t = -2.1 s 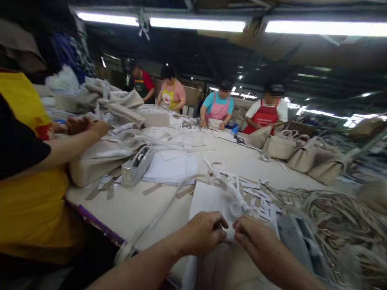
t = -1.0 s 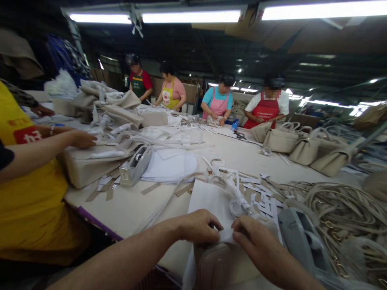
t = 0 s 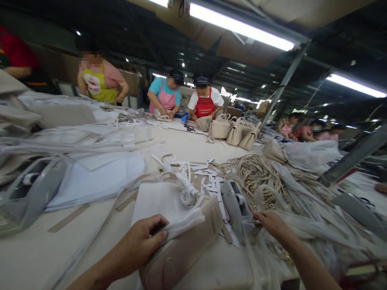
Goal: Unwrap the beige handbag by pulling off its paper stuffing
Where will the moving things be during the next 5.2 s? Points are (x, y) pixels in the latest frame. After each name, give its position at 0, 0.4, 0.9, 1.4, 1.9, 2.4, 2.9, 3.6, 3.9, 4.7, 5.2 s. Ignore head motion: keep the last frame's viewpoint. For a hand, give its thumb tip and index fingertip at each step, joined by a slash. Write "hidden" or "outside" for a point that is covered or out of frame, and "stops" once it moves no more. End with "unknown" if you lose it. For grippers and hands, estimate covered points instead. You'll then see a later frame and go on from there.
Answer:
beige handbag with white paper wrapping: (178, 238) (179, 239) (180, 236) (179, 243) (169, 259) (169, 255) (170, 254) (179, 254) (179, 235) (173, 212) (161, 196)
left hand: (169, 232)/(170, 236) (167, 232)/(170, 236) (169, 230)/(171, 235) (164, 237)/(169, 233) (161, 234)/(168, 225) (158, 236)/(165, 228) (157, 235)/(158, 213) (159, 235)/(155, 212) (130, 234)/(136, 219) unknown
right hand: (254, 209)/(256, 221) (255, 213)/(253, 220) (259, 231)/(262, 241) (246, 237)/(246, 235) (169, 231)/(167, 222) (170, 221)/(170, 204) (182, 219)/(181, 194) (172, 234)/(173, 224) (198, 188)/(197, 171) (206, 180)/(203, 185) (191, 126)/(196, 120)

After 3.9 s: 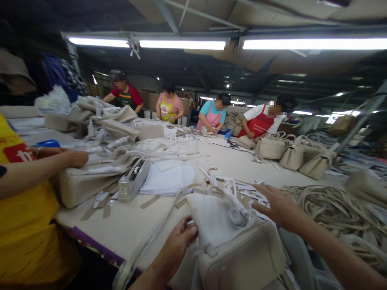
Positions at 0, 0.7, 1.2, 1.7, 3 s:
beige handbag with white paper wrapping: (236, 246) (226, 221) (226, 199) (230, 190) (218, 205)
beige strap in translucent sleeve: (154, 234) (154, 234) (154, 234) (154, 234) (191, 235)
right hand: (254, 206)/(252, 189) (262, 200)/(257, 205) (249, 144)/(252, 138) (253, 207)/(250, 208) (244, 197)/(243, 197)

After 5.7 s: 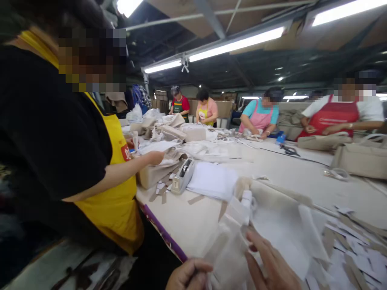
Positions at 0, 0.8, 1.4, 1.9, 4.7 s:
beige strap in translucent sleeve: (227, 246) (228, 257) (224, 268) (226, 268) (237, 262)
right hand: (248, 257)/(246, 233) (241, 244)/(231, 235) (242, 254)/(228, 243) (244, 255)/(229, 243) unknown

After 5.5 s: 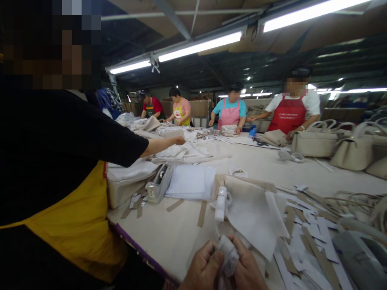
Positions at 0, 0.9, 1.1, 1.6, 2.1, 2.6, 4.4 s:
beige strap in translucent sleeve: (227, 256) (235, 263) (229, 260) (231, 259) (230, 256) (232, 257) (241, 239)
left hand: (223, 254)/(227, 261) (232, 273)/(233, 272) (233, 267)/(236, 272) (230, 264)/(235, 268) (232, 266)/(238, 267) (231, 263)/(240, 269) (242, 246)/(250, 250)
right hand: (228, 253)/(219, 240) (232, 258)/(225, 247) (236, 264)/(225, 244) (238, 259)/(226, 240) (236, 258)/(224, 243) (236, 257)/(228, 248) (241, 235)/(236, 233)

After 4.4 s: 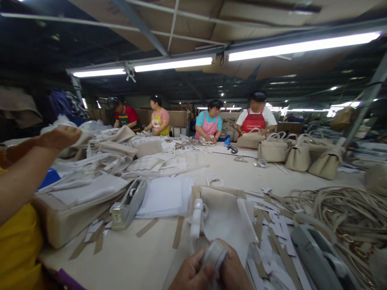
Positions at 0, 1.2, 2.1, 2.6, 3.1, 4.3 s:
beige handbag with white paper wrapping: (220, 224) (220, 224) (220, 224) (223, 237) (226, 240) (226, 236)
beige strap in translucent sleeve: (214, 258) (224, 245) (226, 229) (223, 230) (227, 231) (222, 235)
left hand: (213, 268)/(222, 268) (226, 247)/(228, 251) (230, 228)/(232, 234) (226, 227)/(227, 232) (228, 231)/(227, 236) (229, 229)/(226, 231)
right hand: (215, 253)/(210, 251) (228, 241)/(222, 230) (228, 229)/(222, 223) unknown

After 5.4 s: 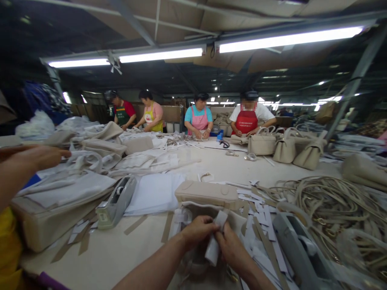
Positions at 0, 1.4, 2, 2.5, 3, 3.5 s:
beige handbag with white paper wrapping: (209, 222) (202, 224) (196, 225) stops
brown cardboard strip: hidden hidden hidden (239, 255) (240, 251) (214, 246)
left hand: (220, 226)/(221, 228) (204, 230)/(206, 229) (198, 229)/(200, 227) (198, 230)/(200, 229) (196, 231)/(198, 229) (195, 231)/(197, 229)
right hand: (216, 229)/(215, 220) (269, 259)/(274, 268) (245, 255)/(247, 254) (244, 269)/(238, 273) (247, 265)/(246, 277) (220, 249)/(221, 261)

